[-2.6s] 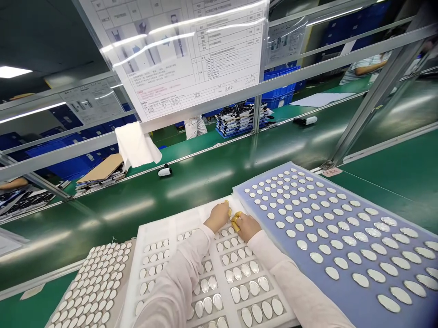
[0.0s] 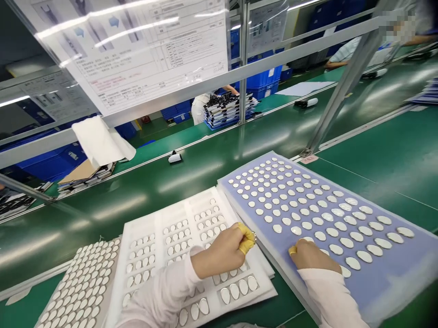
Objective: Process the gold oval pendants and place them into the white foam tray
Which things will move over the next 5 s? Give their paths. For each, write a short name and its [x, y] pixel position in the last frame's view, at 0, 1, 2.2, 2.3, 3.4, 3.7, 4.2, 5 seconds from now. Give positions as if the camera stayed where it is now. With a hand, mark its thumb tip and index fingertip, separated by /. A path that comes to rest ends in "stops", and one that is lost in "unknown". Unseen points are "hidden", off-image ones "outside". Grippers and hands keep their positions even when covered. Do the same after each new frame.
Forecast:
gold oval pendant: [254, 237] [215, 258] [205, 262] [203, 265] [201, 213] [209, 203] stops
gold oval pendant: hidden [220, 259] [223, 264] [224, 265] [233, 257] [239, 259] [238, 260] [231, 262]
left hand: [248, 243]/[251, 246] [222, 274]/[216, 265] [206, 271]/[210, 255] [202, 272]/[209, 257] [203, 218]/[204, 215] [208, 204]/[207, 203] [208, 206]/[209, 212] [215, 255]/[217, 270]
right hand: [299, 247]/[296, 252] [225, 264]/[223, 273] [223, 275]/[217, 258] [226, 277]/[219, 261] [235, 262]/[229, 249] [241, 264]/[235, 252] [241, 267]/[236, 253] [230, 267]/[227, 254]

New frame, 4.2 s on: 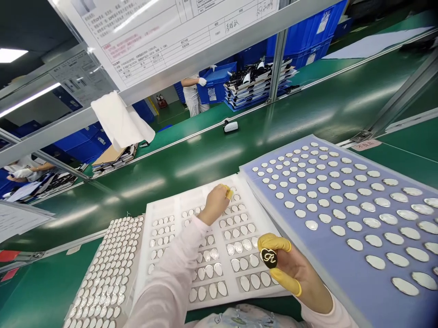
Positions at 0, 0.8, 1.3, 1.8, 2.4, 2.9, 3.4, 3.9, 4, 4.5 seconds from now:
gold oval pendant: [268, 258] [260, 258] [225, 193] hidden hidden hidden hidden hidden hidden hidden
gold oval pendant: [300, 213] [300, 213] [300, 213] [300, 213] [300, 213] [300, 213] [300, 213] [300, 213] [307, 216] [298, 226]
gold oval pendant: [311, 225] [311, 225] [311, 225] [311, 225] [311, 225] [311, 225] [311, 225] [319, 225] [320, 227] [323, 228]
left hand: [230, 194]/[230, 200] [240, 247]/[241, 263] [223, 223]/[223, 230] [225, 223]/[225, 230] [226, 223]/[227, 230] [226, 224]/[227, 230] [228, 230]/[231, 237] [294, 221]/[298, 225] [300, 219]/[303, 222] [291, 222]/[296, 227]
right hand: [273, 266]/[264, 249] [257, 263]/[255, 249] [221, 196]/[221, 192] [221, 199]/[220, 194] [224, 198]/[223, 191] [223, 201]/[221, 194] [252, 203]/[251, 195] [306, 225]/[313, 228] [306, 226]/[313, 228] [317, 231]/[309, 232]

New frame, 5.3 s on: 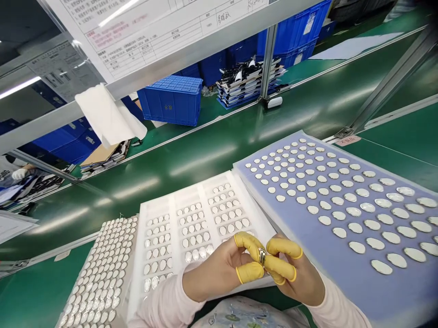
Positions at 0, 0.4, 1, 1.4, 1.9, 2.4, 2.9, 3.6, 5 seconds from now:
gold oval pendant: [261, 256] [258, 256] [260, 266] [244, 238] [246, 249] [241, 256] [236, 259] [235, 255] [238, 251]
gold oval pendant: [264, 256] [263, 256] [266, 264] [257, 253] [250, 250] [257, 259] [258, 261] [255, 254] [256, 283]
left hand: [265, 273]/[256, 261] [258, 269]/[254, 255] [262, 276]/[269, 250] [242, 253]/[243, 229] [247, 262]/[245, 240] [240, 261]/[245, 252] [228, 261]/[240, 257] [228, 260]/[239, 254] [231, 253]/[236, 248]
right hand: [270, 255]/[267, 270] [267, 258]/[259, 265] [269, 270]/[251, 264] [257, 265]/[248, 249] [249, 257]/[242, 240] [260, 272]/[254, 255] [266, 284]/[254, 259] [266, 277]/[253, 255] [256, 305]/[246, 276]

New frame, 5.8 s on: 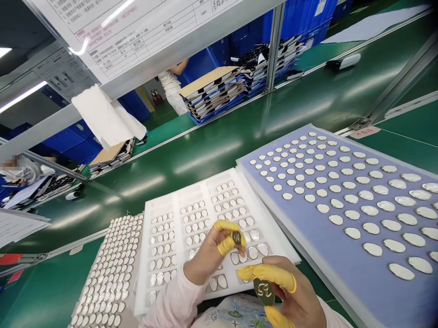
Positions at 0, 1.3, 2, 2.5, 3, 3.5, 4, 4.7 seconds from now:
gold oval pendant: [237, 239] [213, 191] stops
gold oval pendant: [264, 292] [265, 260] [253, 260] [259, 263] [255, 260] [259, 263] [253, 252] [195, 193]
left hand: [232, 236]/[234, 229] [216, 191]/[213, 189] [263, 261]/[253, 265] [252, 253]/[253, 265] [252, 253]/[246, 258] [256, 253]/[249, 260] [246, 243]/[245, 252] [199, 194]/[197, 196]
right hand: [264, 301]/[254, 269] [263, 265]/[257, 248] [253, 264]/[247, 252] [258, 270]/[255, 253] [249, 263]/[256, 262] [257, 249]/[261, 268] [252, 252]/[256, 261] [256, 242]/[254, 254]

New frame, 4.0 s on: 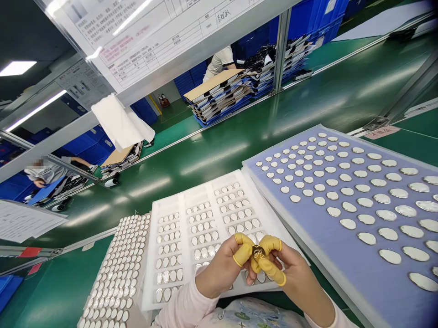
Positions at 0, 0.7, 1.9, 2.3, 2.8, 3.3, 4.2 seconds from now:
gold oval pendant: [258, 253] [200, 194] [203, 193] hidden hidden hidden hidden
gold oval pendant: [285, 190] [285, 190] [285, 190] [285, 190] [278, 213] [271, 237] [230, 266]
gold oval pendant: [294, 199] [294, 199] [294, 199] [294, 199] [306, 198] [279, 261] hidden
left hand: [250, 244]/[250, 253] [204, 195]/[203, 197] [205, 195]/[206, 194] [267, 194]/[273, 195] [283, 195]/[288, 197] [276, 238]/[266, 238] [238, 275]/[234, 251]
right hand: [256, 253]/[261, 262] [261, 243]/[259, 256] [277, 228]/[273, 229] [295, 199]/[296, 202] [294, 203]/[297, 204] [292, 235]/[287, 238] [252, 261]/[248, 266]

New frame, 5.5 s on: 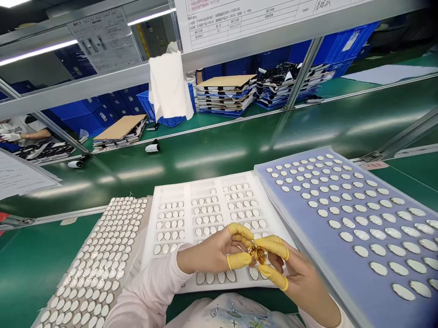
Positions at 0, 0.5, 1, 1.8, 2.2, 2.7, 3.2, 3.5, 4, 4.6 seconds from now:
gold oval pendant: [252, 251] [250, 251] [248, 233] [247, 224] [226, 201] [207, 190] hidden hidden hidden hidden
gold oval pendant: hidden hidden [296, 230] [273, 239] [280, 245] [305, 234] [327, 241] [338, 252] hidden [209, 191]
left hand: [252, 263]/[252, 242] [243, 255]/[251, 246] [243, 232]/[245, 226] [240, 231]/[244, 225] [223, 201]/[227, 198] [208, 194]/[205, 192] [246, 233]/[244, 231] [279, 262]/[269, 264] [275, 248]/[265, 255] [202, 191]/[201, 193]
right hand: [262, 263]/[255, 245] [280, 272]/[268, 249] [269, 255]/[262, 237] [250, 259]/[242, 253] [252, 267]/[240, 237] [263, 252]/[258, 232] [272, 262]/[262, 240] [272, 266]/[262, 241] [277, 267]/[263, 245] [288, 248]/[276, 230]

